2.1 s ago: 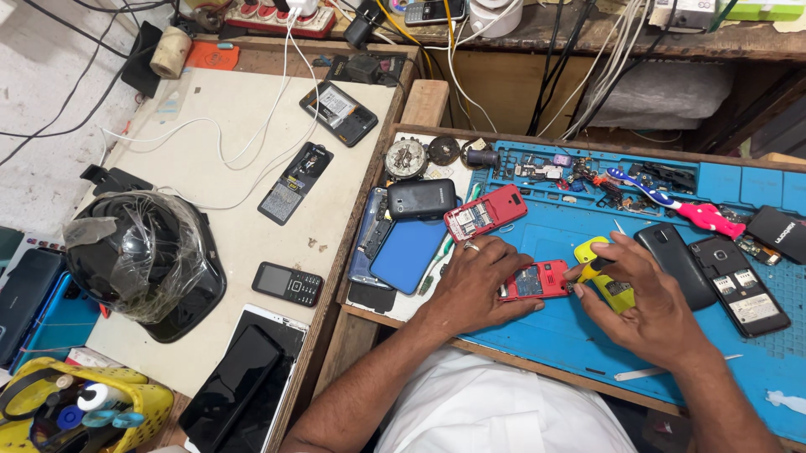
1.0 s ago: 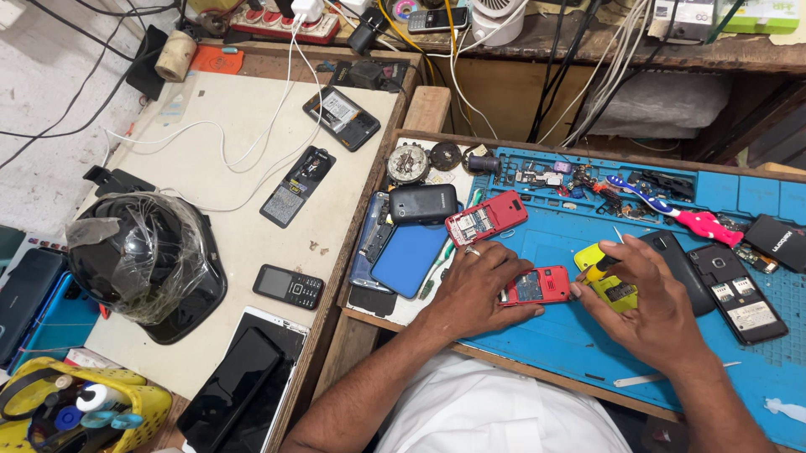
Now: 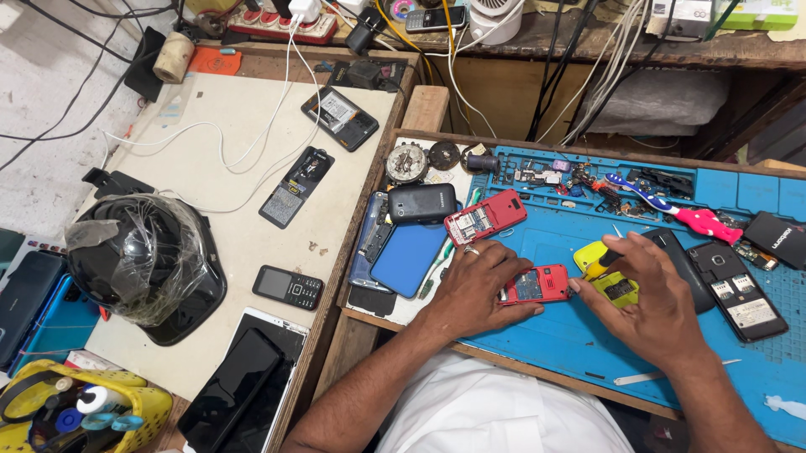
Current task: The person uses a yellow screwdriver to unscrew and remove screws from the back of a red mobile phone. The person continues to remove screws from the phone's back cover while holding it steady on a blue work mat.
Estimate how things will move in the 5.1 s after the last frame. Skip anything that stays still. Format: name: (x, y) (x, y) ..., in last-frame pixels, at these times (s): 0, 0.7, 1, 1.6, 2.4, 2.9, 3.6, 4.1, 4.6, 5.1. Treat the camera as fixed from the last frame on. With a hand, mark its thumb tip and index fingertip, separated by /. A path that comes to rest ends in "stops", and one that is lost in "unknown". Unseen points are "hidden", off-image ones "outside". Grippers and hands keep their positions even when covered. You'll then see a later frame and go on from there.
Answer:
yellow and black screwdriver: (597, 268) (593, 269) (602, 266) (638, 247) (585, 277) (555, 301) stops
left hand: (538, 316)/(525, 268) (541, 310)/(529, 264) (543, 310)/(533, 265) (541, 313)/(545, 238) (533, 315)/(529, 258) (527, 317)/(522, 258) (526, 321)/(520, 267) stops
right hand: (580, 288)/(614, 239) (581, 293)/(603, 248) (584, 286)/(615, 241) (607, 264)/(674, 218) (568, 290)/(609, 250) (547, 309)/(559, 300) (539, 311)/(552, 291) (544, 312)/(548, 293) (548, 306)/(561, 284) (541, 305)/(556, 286)

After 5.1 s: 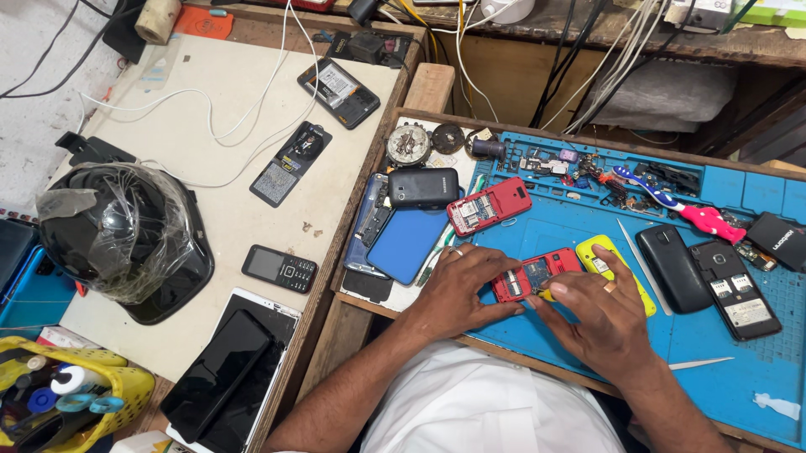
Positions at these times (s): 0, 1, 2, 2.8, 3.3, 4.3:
yellow and black screwdriver: (548, 293) (542, 297) (567, 278) (624, 254) (599, 261) (588, 267)
left hand: (519, 314)/(517, 266) (519, 314)/(514, 268) (523, 308)/(521, 254) (520, 304)/(521, 237) (527, 315)/(511, 258) (521, 324)/(507, 286)
right hand: (535, 300)/(555, 283) (531, 306)/(547, 290) (553, 292)/(588, 258) (594, 274)/(668, 233) (577, 280)/(634, 234) (568, 284)/(617, 236)

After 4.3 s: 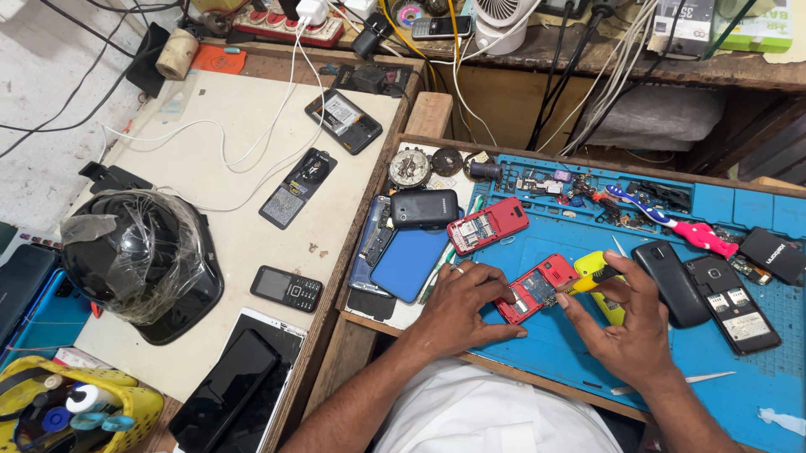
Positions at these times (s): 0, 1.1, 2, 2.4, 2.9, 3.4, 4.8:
yellow and black screwdriver: (584, 284) (581, 285) (582, 285) (594, 277) (586, 277) (556, 298) (559, 292)
right hand: (566, 302)/(610, 255) (563, 305)/(601, 254) (563, 305)/(602, 255) (575, 291)/(621, 252) (570, 289)/(613, 253) (543, 309)/(566, 290) (543, 311)/(570, 285)

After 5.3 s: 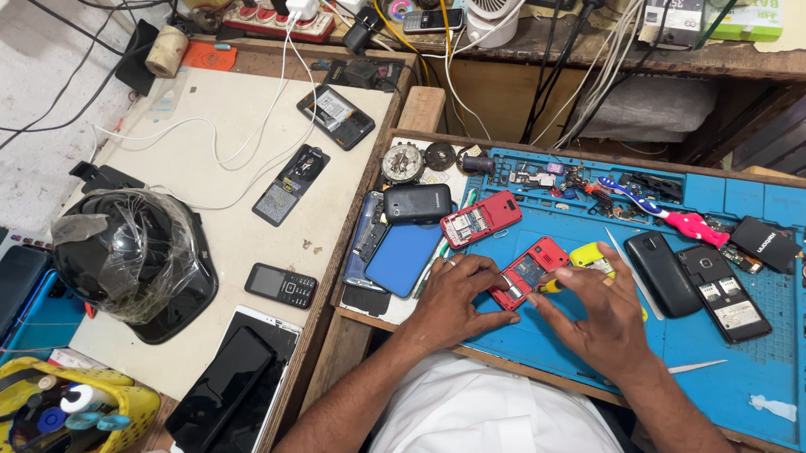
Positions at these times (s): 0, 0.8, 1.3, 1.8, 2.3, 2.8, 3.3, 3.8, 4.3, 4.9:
yellow and black screwdriver: (552, 284) (555, 282) (564, 280) (561, 281) (562, 281) (563, 280) (583, 271) (578, 274) (568, 285) (552, 296)
left hand: (515, 327)/(500, 289) (511, 330)/(505, 294) (515, 333)/(504, 302) (521, 333)/(505, 301) (523, 333)/(504, 302) (522, 334)/(504, 301) (519, 319)/(506, 292) stops
right hand: (537, 303)/(560, 274) (544, 301)/(566, 262) (546, 300)/(577, 261) (545, 301)/(573, 268) (546, 300)/(573, 268) (546, 298)/(573, 267) (566, 288)/(605, 252) (561, 295)/(598, 247) (554, 297)/(589, 257) (547, 316)/(562, 287)

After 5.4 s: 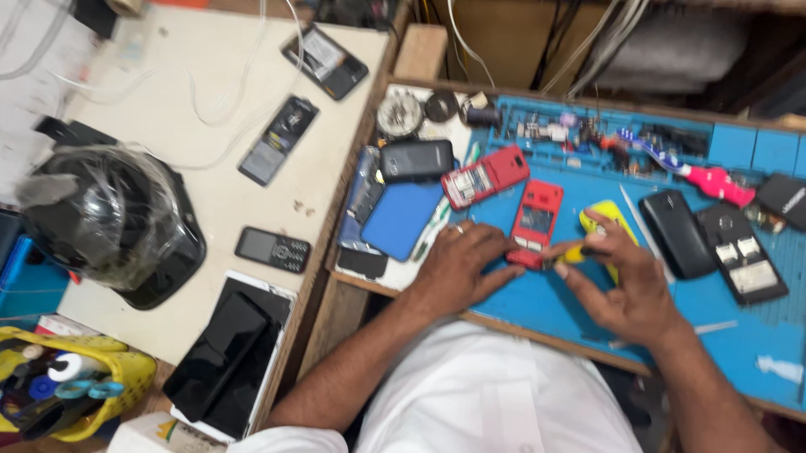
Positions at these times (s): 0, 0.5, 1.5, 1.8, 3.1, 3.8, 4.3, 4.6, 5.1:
red mobile phone with open back: (534, 224) (537, 219) (524, 227) (521, 228) (535, 239) stops
yellow and black screwdriver: (573, 254) (564, 260) (544, 259) (608, 230) (614, 220) (589, 239) (585, 245) (588, 243) (590, 238)
left hand: (520, 274)/(517, 247) (522, 271)/(516, 250) (519, 282)/(512, 262) (527, 282)/(514, 263) (545, 268)/(534, 217) (545, 270)/(531, 220) stops
right hand: (563, 271)/(592, 239) (557, 273)/(570, 251) (542, 276)/(550, 240) (586, 250)/(610, 206) (592, 241)/(647, 188) (570, 258)/(613, 226) (577, 265)/(598, 224) (577, 263)/(601, 219) (586, 254)/(612, 212)

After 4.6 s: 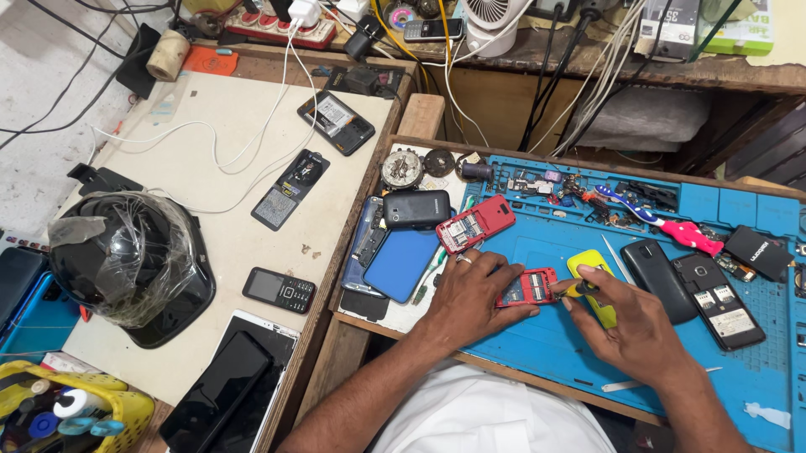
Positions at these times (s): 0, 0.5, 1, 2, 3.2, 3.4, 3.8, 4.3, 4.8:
red mobile phone with open back: (521, 288) (525, 285) (527, 273) (525, 276) (539, 268) stops
yellow and black screwdriver: (576, 288) (578, 284) (659, 244) (665, 243) (705, 250) (671, 252) (602, 267) (590, 268) (574, 275)
left hand: (533, 318)/(520, 270) (535, 314)/(519, 267) (536, 303)/(519, 250) (538, 303)/(519, 257) (518, 294)/(524, 245) stops
right hand: (568, 307)/(585, 266) (576, 299)/(595, 259) (634, 267)/(729, 229) (636, 264)/(728, 225) (667, 271)/(767, 255) (641, 275)/(734, 247) (580, 273)/(628, 239) (571, 276)/(608, 243) (557, 287)/(583, 265)

